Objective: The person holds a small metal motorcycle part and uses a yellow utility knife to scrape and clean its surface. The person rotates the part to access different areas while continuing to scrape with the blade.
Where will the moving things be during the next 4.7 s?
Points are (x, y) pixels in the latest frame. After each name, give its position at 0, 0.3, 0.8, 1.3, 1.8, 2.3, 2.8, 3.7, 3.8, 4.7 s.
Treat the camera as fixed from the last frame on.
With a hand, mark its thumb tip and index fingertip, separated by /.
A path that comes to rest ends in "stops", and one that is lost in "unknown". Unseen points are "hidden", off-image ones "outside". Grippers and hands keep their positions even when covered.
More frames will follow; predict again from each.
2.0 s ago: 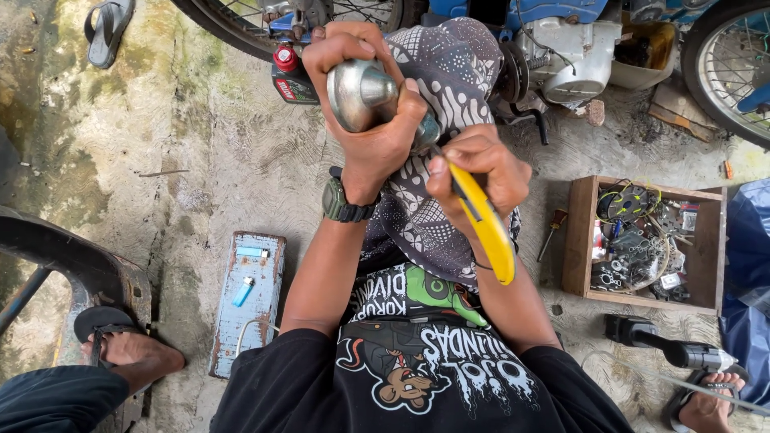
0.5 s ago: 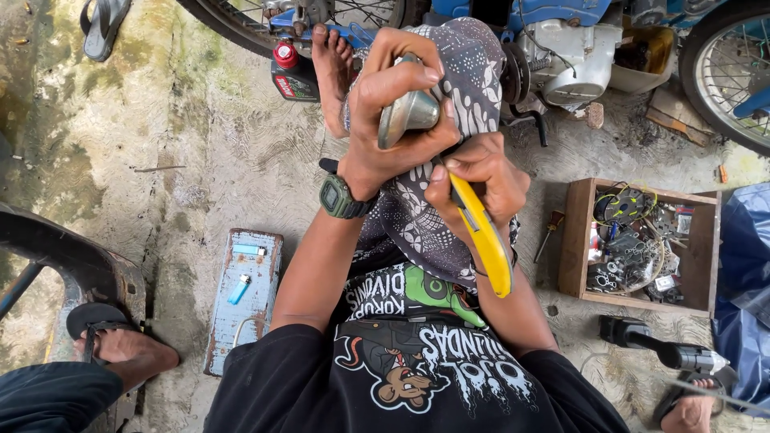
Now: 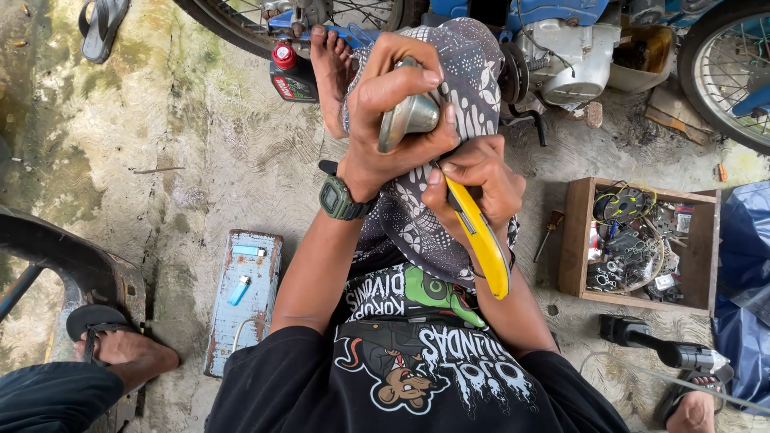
bell-shaped silver metal part: (409, 114) (412, 117) (418, 119) (417, 124) (416, 123) (415, 128) (413, 131) (413, 137) (416, 138) (440, 81)
yellow utility knife: (478, 233) (487, 225) (494, 221) (490, 226) (480, 231) (480, 230) (485, 225) (479, 228) (485, 223) (504, 212)
left hand: (450, 98)/(431, 79) (452, 101)/(434, 78) (461, 108)/(441, 84) (461, 109)/(437, 87) (459, 120)/(425, 72) (462, 128)/(436, 87) (443, 147)/(432, 88) (420, 159)/(429, 97) (423, 160)/(437, 98) (453, 94)/(498, 34)
right hand: (435, 168)/(451, 180) (446, 157)/(461, 170) (454, 151)/(471, 166) (453, 158)/(464, 172) (439, 163)/(453, 177) (439, 162)/(453, 176) (439, 152)/(460, 176) (438, 155)/(453, 177) (442, 149)/(463, 169) (451, 150)/(468, 161)

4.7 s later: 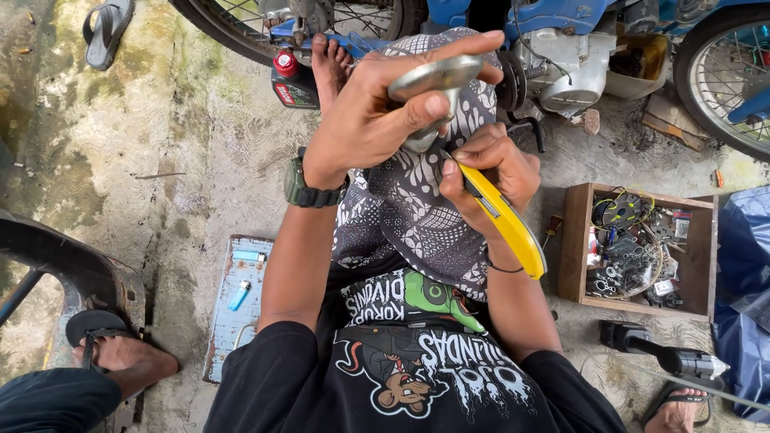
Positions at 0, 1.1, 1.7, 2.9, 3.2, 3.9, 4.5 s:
yellow utility knife: (500, 218) (483, 212) (475, 220) (477, 214) (477, 216) (470, 220) (475, 210)
left hand: (449, 103)/(492, 46) (427, 101)/(469, 94) (423, 95)/(466, 98) (413, 90)/(460, 97) (419, 92)/(466, 95) (408, 89)/(457, 93) (403, 90)/(455, 89)
right hand: (448, 157)/(465, 168) (433, 150)/(451, 159) (422, 157)/(440, 172) (426, 151)/(442, 162) (428, 152)/(441, 165) (417, 156)/(434, 170) (425, 146)/(444, 159)

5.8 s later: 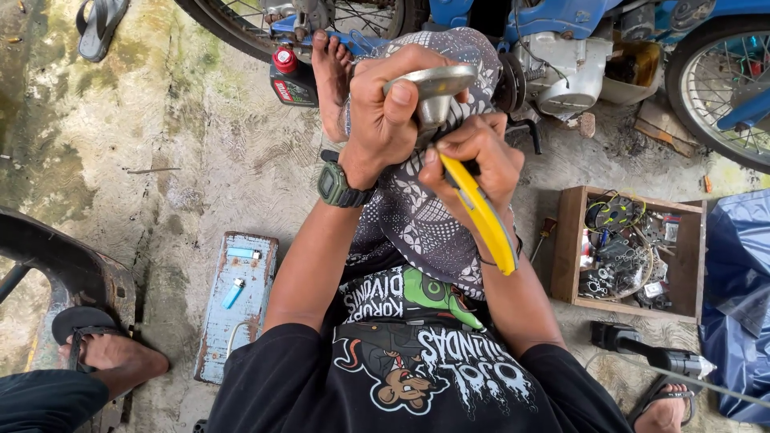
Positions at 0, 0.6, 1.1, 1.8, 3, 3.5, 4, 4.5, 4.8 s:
bell-shaped silver metal part: (433, 94) (422, 99) (416, 97) (411, 94) (409, 102) stops
yellow utility knife: (479, 213) (519, 187) (531, 170) (524, 181) (458, 203) (461, 205) (463, 203) (463, 206) (472, 205)
left hand: (408, 86)/(460, 81) (391, 96)/(450, 85) (377, 96)/(415, 98) (374, 97)/(420, 85) (370, 122)/(408, 84) (375, 119)/(413, 98) (373, 121)/(415, 84) (369, 119)/(415, 79) (370, 125)/(411, 100)
right hand: (432, 145)/(448, 160) (455, 130)/(473, 131) (458, 114)/(475, 135) (453, 128)/(469, 137) (434, 158)/(455, 157) (436, 161)/(457, 158) (437, 156)/(456, 154) (436, 157)/(455, 159) (445, 159)/(459, 154)

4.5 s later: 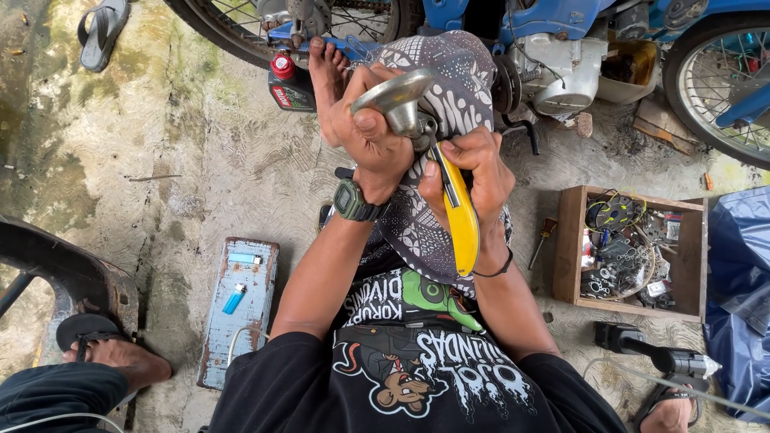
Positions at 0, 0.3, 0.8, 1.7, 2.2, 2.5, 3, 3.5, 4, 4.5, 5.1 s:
bell-shaped silver metal part: (401, 106) (401, 109) (402, 121) (409, 124) (408, 126) (410, 122) (411, 103) stops
left hand: (359, 125)/(406, 83) (361, 130)/(403, 103) (374, 153)/(347, 48) (382, 156)/(330, 57) (384, 157)/(335, 57) (378, 153)/(415, 98) (376, 116)/(413, 90) (373, 113)/(409, 91) (375, 112)/(407, 94) (373, 111)/(406, 97) (373, 118)/(411, 87)

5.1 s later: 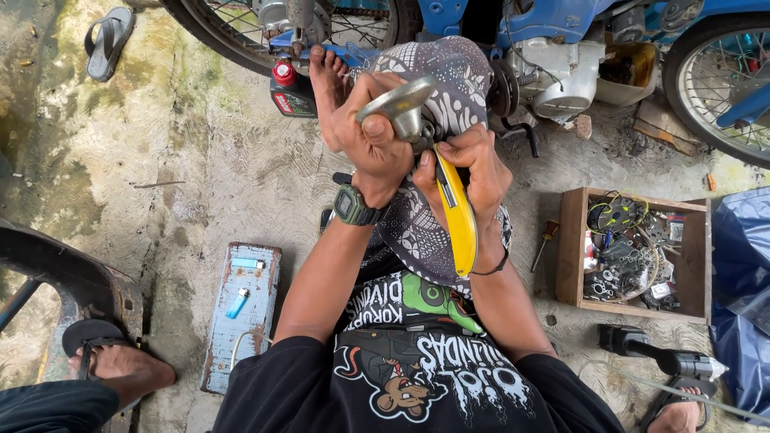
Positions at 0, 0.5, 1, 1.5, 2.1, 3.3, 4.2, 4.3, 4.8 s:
left hand: (369, 126)/(407, 94) (365, 121)/(402, 92) (365, 122)/(402, 90) (363, 122)/(401, 91) (368, 143)/(408, 104) (367, 146)/(391, 73) (360, 137)/(393, 87) (360, 133)/(386, 69) (357, 131)/(392, 75)

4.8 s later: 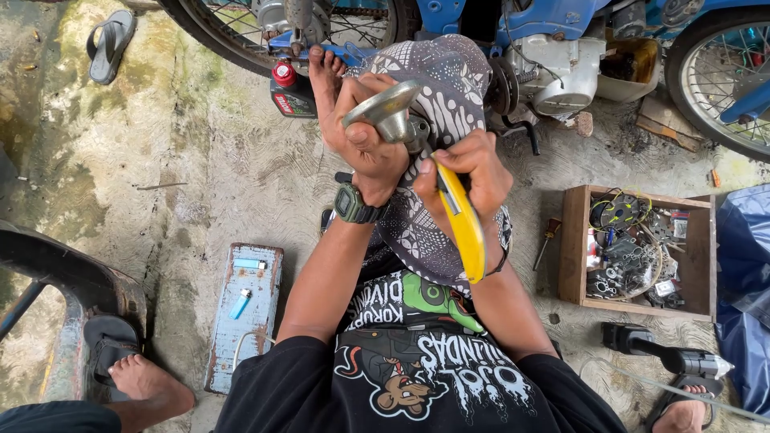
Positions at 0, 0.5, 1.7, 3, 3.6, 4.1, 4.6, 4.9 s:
bell-shaped silver metal part: (391, 114) (395, 125) (398, 193) (431, 190) (440, 211) (413, 193) (414, 188) (412, 184)
yellow utility knife: (461, 220) (459, 221) (503, 215) (492, 244) (533, 225) (502, 219) (472, 211) (466, 203)
left hand: (353, 131)/(388, 74) (361, 153)/(329, 61) (415, 191)/(397, 176) (408, 169)/(410, 145) (413, 166)/(417, 154) (372, 150)/(389, 140) (371, 151)/(392, 140) (365, 145)/(390, 140)
right hand: (425, 158)/(441, 166) (424, 157)/(439, 169) (476, 165)/(483, 159) (467, 190)/(490, 191) (489, 164)/(513, 158) (468, 175)/(479, 164) (441, 178)/(456, 167) (435, 175)/(453, 170)

